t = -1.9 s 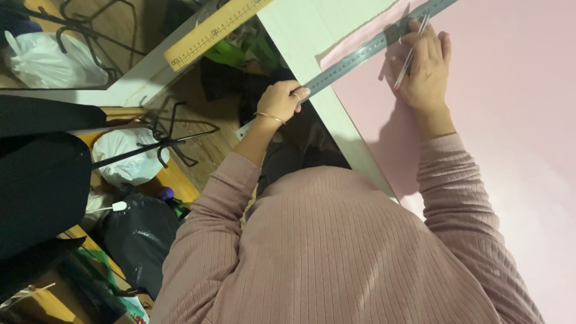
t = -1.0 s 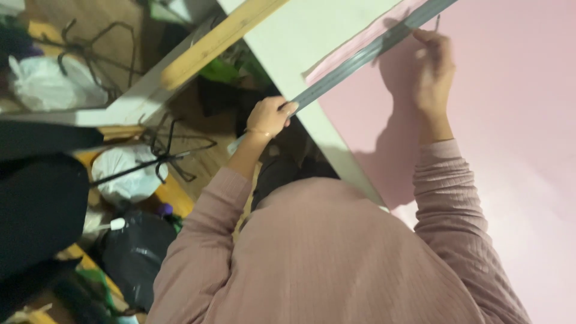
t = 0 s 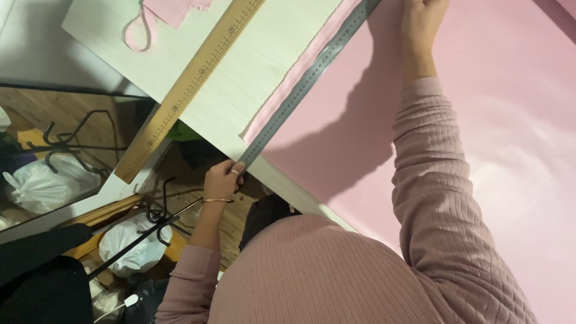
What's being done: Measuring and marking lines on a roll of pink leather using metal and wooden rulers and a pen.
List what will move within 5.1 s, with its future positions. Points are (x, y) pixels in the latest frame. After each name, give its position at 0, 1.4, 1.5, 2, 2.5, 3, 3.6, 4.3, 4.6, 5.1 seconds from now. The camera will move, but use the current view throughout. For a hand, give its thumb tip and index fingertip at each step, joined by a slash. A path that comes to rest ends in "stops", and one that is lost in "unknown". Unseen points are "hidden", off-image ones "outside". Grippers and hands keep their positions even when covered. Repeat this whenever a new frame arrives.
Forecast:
steel ruler: (311, 75) outside outside outside outside outside outside outside outside outside
pen with red end: hidden (529, 296) (555, 286) outside outside outside outside outside outside outside
left hand: (242, 164)/(243, 172) (414, 134)/(416, 122) (478, 179)/(481, 162) (498, 187)/(507, 182) (501, 87)/(526, 48) (513, 57)/(528, 16) (517, 44)/(531, 8) (494, 34)/(505, 3) (482, 33)/(489, 4) (485, 29)/(488, 2)
right hand: outside (505, 276)/(521, 269) (496, 266)/(542, 265) outside outside outside outside outside outside outside

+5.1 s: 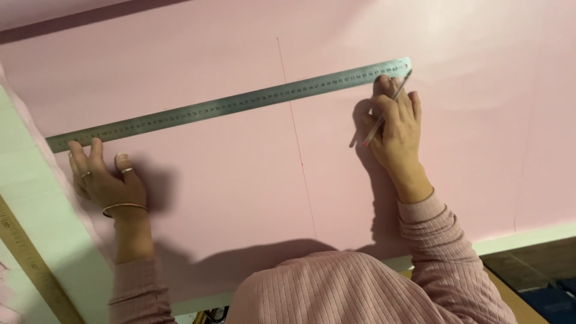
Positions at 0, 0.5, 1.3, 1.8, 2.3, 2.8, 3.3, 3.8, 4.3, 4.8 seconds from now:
steel ruler: (236, 103) (233, 107) (198, 117) (198, 112) (122, 193) (136, 220) outside stops
long wooden ruler: (32, 261) (32, 261) (32, 261) (32, 261) (32, 261) (32, 261) (70, 142) outside (292, 103) (287, 60)
pen with red end: (388, 108) (398, 117) (395, 114) (395, 114) (316, 218) (365, 202) (400, 216) (428, 210) (463, 179) (426, 92)
left hand: (121, 156)/(97, 143) (117, 148)/(95, 133) (119, 141)/(89, 124) (118, 138)/(89, 120) (94, 98)/(26, 95) (192, 188)/(152, 168) (112, 160)/(73, 154) (53, 269)/(1, 253) (282, 77)/(288, 43) (199, 72)/(167, 43)
right hand: (366, 114)/(375, 101) (376, 120)/(384, 109) (376, 120)/(382, 112) (372, 117)/(379, 110) (317, 215)/(307, 206) (349, 205)/(351, 192) (377, 212)/(382, 201) (408, 205)/(414, 193) (437, 172)/(444, 160) (416, 11)/outside

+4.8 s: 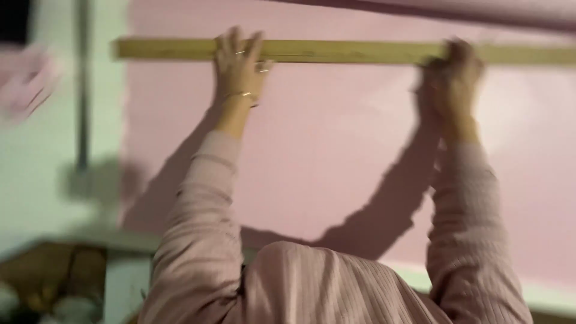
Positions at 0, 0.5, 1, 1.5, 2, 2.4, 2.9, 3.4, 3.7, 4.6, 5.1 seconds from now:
long wooden ruler: (360, 52) (286, 77) (290, 79) (292, 78) (284, 82) (284, 83) (288, 78) (414, 66) (423, 73) (425, 66) (428, 60)
pen with red end: (443, 123) (428, 66) (435, 61) (442, 55) (436, 65) (434, 68) (438, 65) (471, 82) (496, 96) (494, 83) (496, 78)
left hand: (274, 60)/(259, 31) (235, 75)/(215, 51) (232, 74)/(210, 50) (150, 77)/(122, 62) (114, 88)/(92, 71) (112, 87)/(92, 74) (106, 89)/(92, 63) (152, 48)/(149, 21) (203, 38)/(170, 20) (209, 37)/(171, 5) (208, 32)/(168, 1)
right hand: (446, 65)/(450, 52) (417, 70)/(427, 56) (403, 76)/(423, 59) (409, 74)/(430, 52) (413, 78)/(428, 59) (411, 80)/(427, 63) (410, 81)/(428, 62) (465, 77)/(462, 65) (484, 94)/(487, 87) (485, 87)/(487, 79) (488, 81)/(489, 74)

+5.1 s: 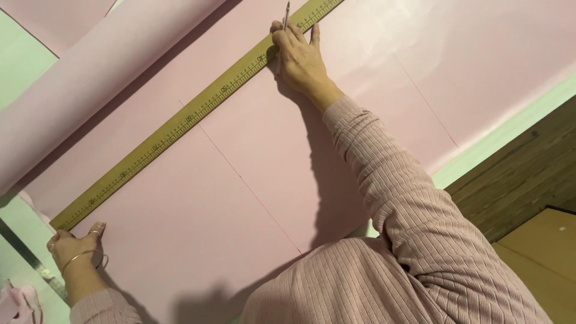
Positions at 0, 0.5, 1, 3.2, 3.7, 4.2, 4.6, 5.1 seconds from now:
long wooden ruler: (224, 86) (227, 89) (224, 91) (172, 153) (166, 154) (171, 135) (176, 125) (161, 120)
pen with red end: (283, 38) (284, 44) (281, 45) hidden hidden hidden hidden outside
left hand: (104, 222)/(59, 235) (110, 224)/(66, 237) (104, 226)/(58, 240) (77, 305)/(57, 299) (70, 306)/(50, 297) (79, 249)/(84, 243) (145, 163)/(153, 149) (137, 151)/(146, 134)
right hand: (281, 45)/(275, 41) (273, 59)/(277, 42) (272, 64)/(273, 43) unknown

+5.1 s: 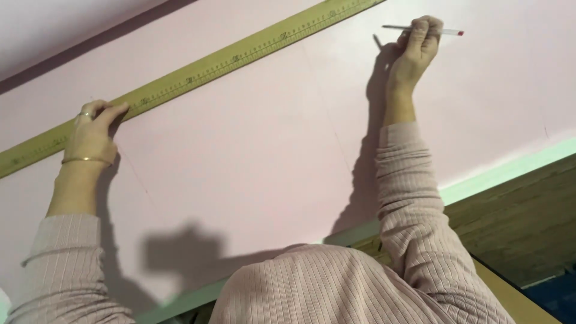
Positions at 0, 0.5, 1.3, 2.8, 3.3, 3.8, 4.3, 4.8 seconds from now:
long wooden ruler: (148, 95) (158, 92) (207, 76) (236, 64) (209, 95) (222, 95) (256, 57) (196, 111)
pen with red end: (423, 30) (434, 1) (247, 75) (218, 101) (102, 199) (91, 223) (358, 197) (383, 211)
left hand: (110, 128)/(126, 108) (111, 130)/(135, 107) (167, 115)/(186, 89) (77, 178)/(108, 151) (85, 170)/(111, 161) (90, 184)/(117, 164) (97, 115)/(106, 101) (184, 157)/(170, 138)
right hand: (422, 21)/(410, 26) outside (238, 69)/(239, 76) (206, 96)/(206, 102) (100, 200)/(92, 200) (92, 224)/(75, 222) (349, 196)/(349, 190) (375, 208)/(378, 200)

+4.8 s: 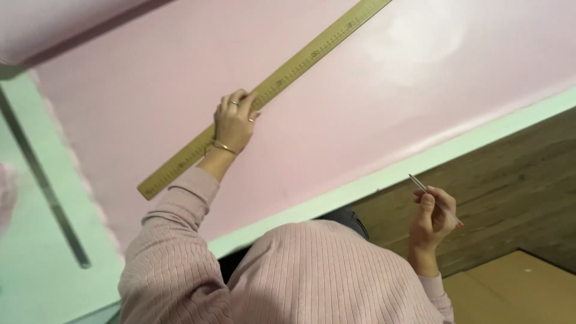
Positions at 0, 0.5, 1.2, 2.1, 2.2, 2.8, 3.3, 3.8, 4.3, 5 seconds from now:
long wooden ruler: (284, 76) (269, 13) outside (213, 69) (208, 73) (201, 74) (196, 76) (190, 73) (206, 50) (254, 24)
pen with red end: (436, 200) (485, 213) (509, 135) outside outside outside outside outside outside outside
left hand: (259, 114)/(255, 94) (251, 40)/(243, 22) (266, 8)/outside (214, 72)/(189, 62) (212, 75)/(188, 66) (206, 77)/(182, 67) (168, 103)/(153, 93) (140, 140)/(123, 127) (140, 109)/(136, 91) (137, 87)/(134, 69)
right hand: (428, 195)/(432, 189) (477, 204)/(481, 199) (494, 130)/(496, 125) outside outside outside outside outside outside outside

